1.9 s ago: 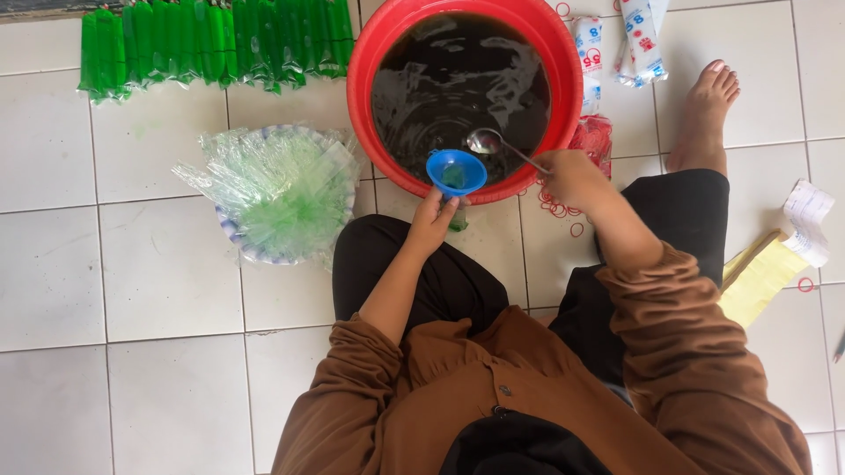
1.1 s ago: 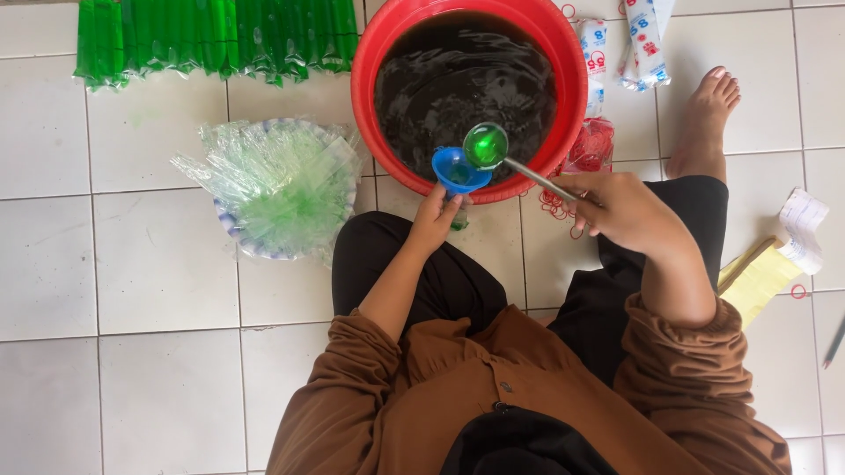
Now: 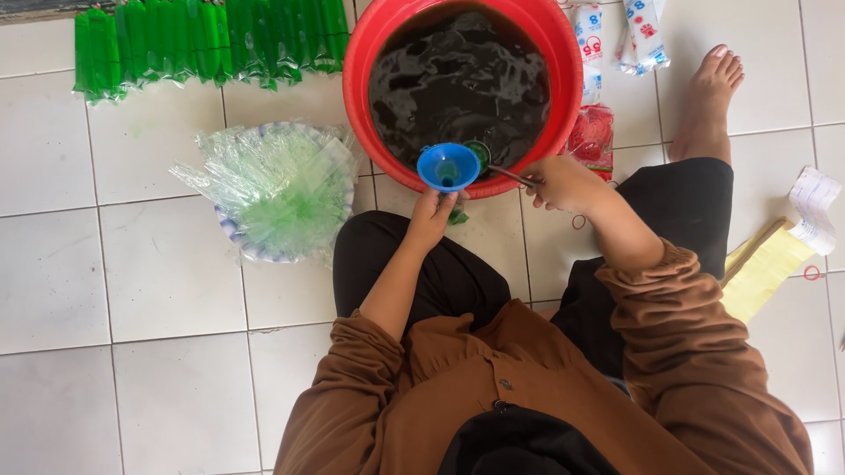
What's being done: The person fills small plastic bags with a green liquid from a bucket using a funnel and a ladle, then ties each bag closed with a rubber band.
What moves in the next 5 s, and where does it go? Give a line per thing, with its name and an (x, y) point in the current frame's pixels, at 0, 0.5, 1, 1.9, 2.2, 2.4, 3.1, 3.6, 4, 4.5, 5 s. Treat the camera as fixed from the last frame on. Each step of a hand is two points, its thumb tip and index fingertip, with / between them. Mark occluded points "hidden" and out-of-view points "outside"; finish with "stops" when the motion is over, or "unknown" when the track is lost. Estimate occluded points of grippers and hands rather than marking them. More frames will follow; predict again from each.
blue plastic funnel: (448, 166) (448, 167) (446, 169) (442, 171) (442, 177) (431, 165) (427, 156) stops
metal ladle: (504, 172) (516, 155) (497, 175) (528, 128) (519, 151) (505, 165) (511, 144) (478, 173) (520, 152) (516, 132) (513, 146)
narrow plastic bag of green liquid: (457, 214) (455, 215) (456, 215) (456, 212) (451, 211) (448, 211) (438, 209) (439, 207) (440, 206) (439, 205) hidden
left hand: (455, 197)/(458, 175) (453, 194)/(462, 186) (453, 193)/(463, 191) (449, 194)/(458, 188) (440, 196)/(447, 193) (433, 187)/(435, 172) (432, 181)/(433, 160) (435, 182)/(436, 164) stops
right hand: (539, 190)/(522, 177) (578, 192)/(552, 170) (553, 208)/(526, 186) (579, 177)/(553, 143) (558, 188)/(541, 166) (536, 190)/(526, 178) (566, 186)/(542, 161) (541, 208)/(512, 186) (557, 181)/(542, 164) (568, 175)/(550, 153) (556, 174)/(546, 158)

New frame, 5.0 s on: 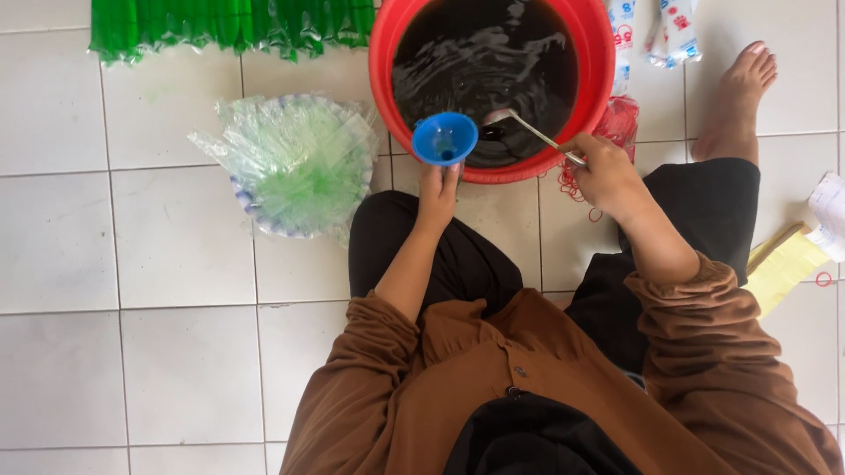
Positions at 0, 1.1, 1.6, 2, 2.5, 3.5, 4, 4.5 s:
blue plastic funnel: (444, 139) (435, 158) (434, 146) (439, 121) (339, 139) (377, 159) stops
metal ladle: (535, 132) (343, 202) stops
narrow plastic bag of green liquid: hidden hidden hidden hidden hidden (505, 227) (555, 196) (555, 198)
left hand: (454, 166)/(454, 143) (472, 179)/(474, 172) (472, 176)/(475, 165) (453, 184)/(471, 173) (469, 178)/(471, 185) (514, 219)/(520, 201) (561, 206)/(547, 202) (568, 196)/(559, 181)
right hand: (576, 164)/(566, 146) (476, 174)/(498, 169) (457, 166)/(476, 148) (479, 129)/(475, 119) (394, 136)/(386, 128) (581, 169)/(578, 166) (542, 167)/(544, 162) (597, 132)/(599, 126)

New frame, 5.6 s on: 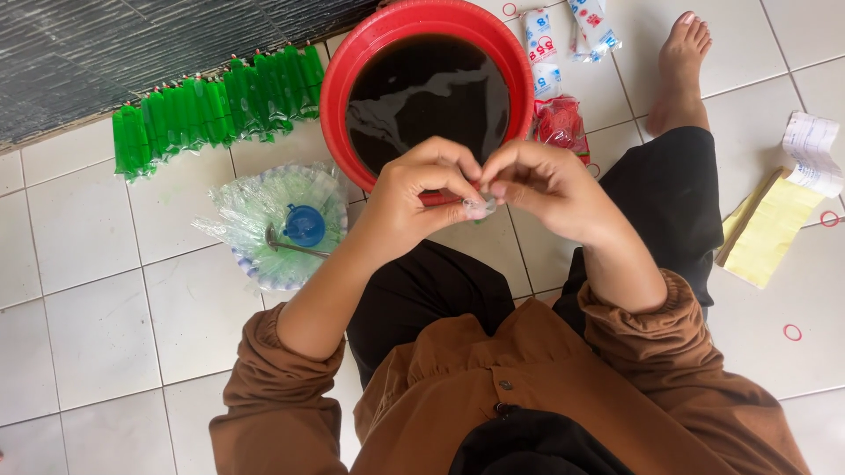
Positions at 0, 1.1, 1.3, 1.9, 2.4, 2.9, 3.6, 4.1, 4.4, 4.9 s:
narrow plastic bag of green liquid: (479, 208) (397, 183) (412, 175) (541, 295) (386, 253) (458, 91) (413, 205) (456, 66) (424, 190) (455, 178)
red rubber band: (483, 190) (467, 154) (461, 151) hidden hidden (451, 139) (457, 156) (437, 152) (442, 149) (448, 165)
left hand: (486, 209)/(484, 198) (409, 165)/(401, 164) (393, 142)/(386, 149) (476, 218)/(462, 215) (458, 170)/(448, 167) (438, 150)/(432, 148) (435, 180)/(429, 180) (421, 149)/(419, 148) (421, 177)/(419, 177) (433, 179)/(427, 182)
right hand: (486, 193)/(479, 179) (543, 137)/(539, 129) (541, 135)/(535, 126) (469, 151)/(476, 144) (482, 159)/(488, 151) (499, 162)/(512, 153) (498, 153)/(501, 144) (488, 210)/(491, 192) (488, 148)/(488, 130) (496, 159)/(491, 138)

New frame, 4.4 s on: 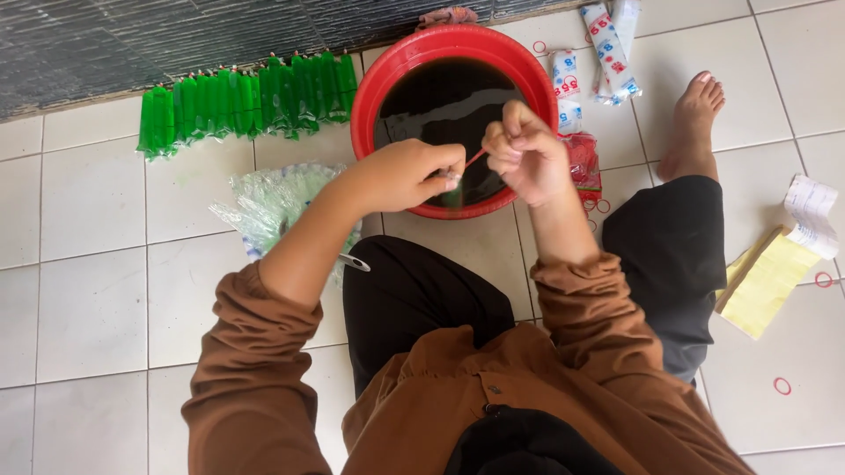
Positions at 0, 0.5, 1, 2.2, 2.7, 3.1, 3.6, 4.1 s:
narrow plastic bag of green liquid: (454, 193) (487, 184) (528, 173) (504, 243) (487, 252) (486, 258) (484, 248) (474, 254)
red rubber band: (474, 158) (480, 173) (527, 147) (501, 220) hidden hidden hidden hidden
left hand: (452, 181)/(452, 180) (464, 184)/(458, 186) (516, 183)/(510, 191) (486, 224)/(480, 224) (501, 229)/(484, 236) (455, 260)/(441, 260) (448, 221)/(470, 219) (481, 219)/(479, 201)
right hand: (516, 164)/(518, 147) (525, 173)/(522, 153) (535, 125)/(526, 93) (496, 230)/(497, 174) (492, 250)/(486, 212) (485, 256)/(483, 233) (484, 231)/(481, 232) (480, 224)/(476, 217)

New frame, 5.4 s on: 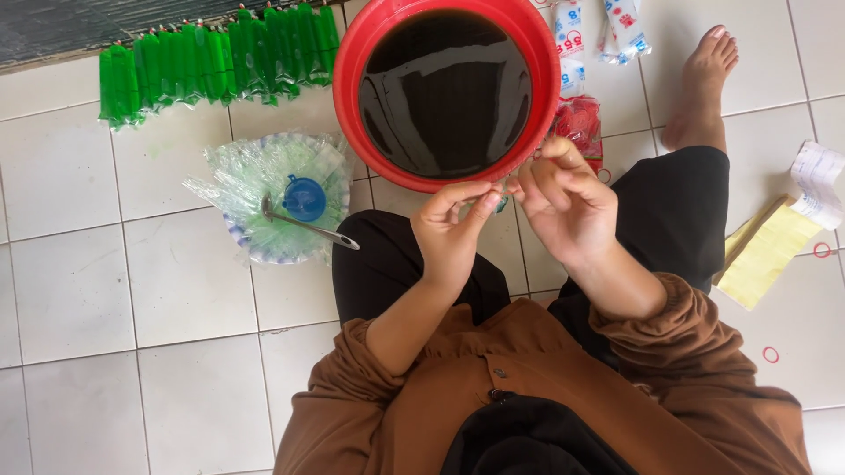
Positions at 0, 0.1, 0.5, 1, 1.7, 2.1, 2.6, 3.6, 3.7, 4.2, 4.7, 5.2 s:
narrow plastic bag of green liquid: (500, 201) (502, 202) (509, 211) (497, 236) (485, 267) (477, 246) (484, 244) (485, 218) (488, 217) (493, 218) (485, 232) (473, 217)
left hand: (499, 194)/(491, 181) (503, 198)/(498, 193) (495, 199)/(503, 196) (497, 218)/(497, 228) (462, 233)/(478, 230) (474, 215)/(472, 193) (494, 234)/(489, 217) (486, 221)/(481, 197) (487, 220)/(483, 199) (485, 216)/(482, 206) (484, 219)/(455, 217) (480, 223)/(484, 202)
right hand: (555, 180)/(554, 159) (543, 171)/(543, 125) (499, 200)/(517, 114) (492, 238)/(470, 173) (491, 256)/(482, 224) (477, 249)/(496, 230) (478, 233)/(478, 226) (523, 208)/(522, 193) (523, 194)/(511, 178) (483, 222)/(490, 152) (486, 234)/(477, 170) (501, 191)/(492, 162)

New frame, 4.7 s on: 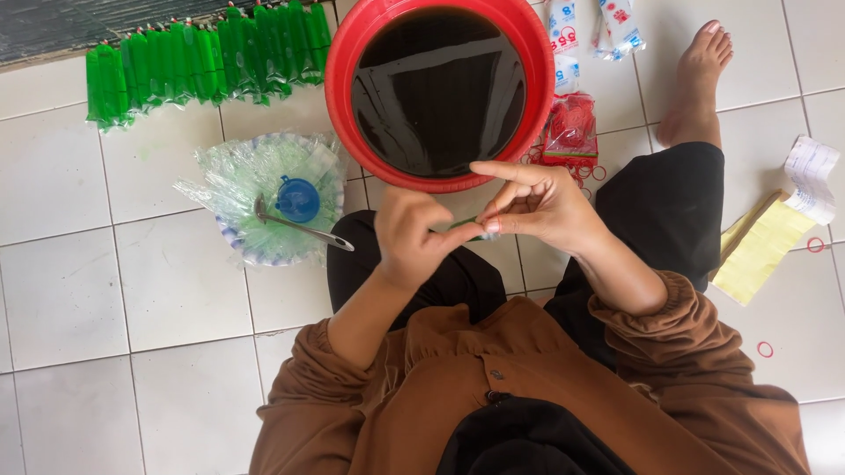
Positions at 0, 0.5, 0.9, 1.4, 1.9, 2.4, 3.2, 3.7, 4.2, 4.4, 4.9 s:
metal ladle: (302, 228) (302, 228) (302, 228) (302, 228) (302, 228) (302, 228) (274, 196) (324, 171) (331, 129) (349, 120) (507, 52)
narrow plastic bag of green liquid: (482, 228) (469, 214) (424, 205) (269, 69) (270, 45) hidden hidden hidden hidden hidden hidden
empty clear plastic bag: hidden hidden hidden hidden hidden hidden hidden (202, 220) (350, 224) (400, 202) (476, 197)
left hand: (480, 216)/(452, 214) (477, 220)/(481, 199) (452, 220)/(418, 182) (292, 108)/(260, 75) (296, 78)/(269, 51) (277, 209)/(266, 192) (301, 211)/(294, 213) (206, 214)/(195, 229) (360, 226)/(318, 196) (383, 203)/(352, 168) (481, 232)/(484, 225)
right hand: (482, 230)/(473, 167) (497, 187)/(488, 159) (442, 256)/(441, 227) (492, 237)/(481, 209) (498, 244)/(487, 221) (448, 239)/(436, 219) (360, 211)/(347, 194) (392, 218)/(387, 201) (400, 223)/(423, 204) (425, 232)/(452, 201) (478, 163)/(523, 152)

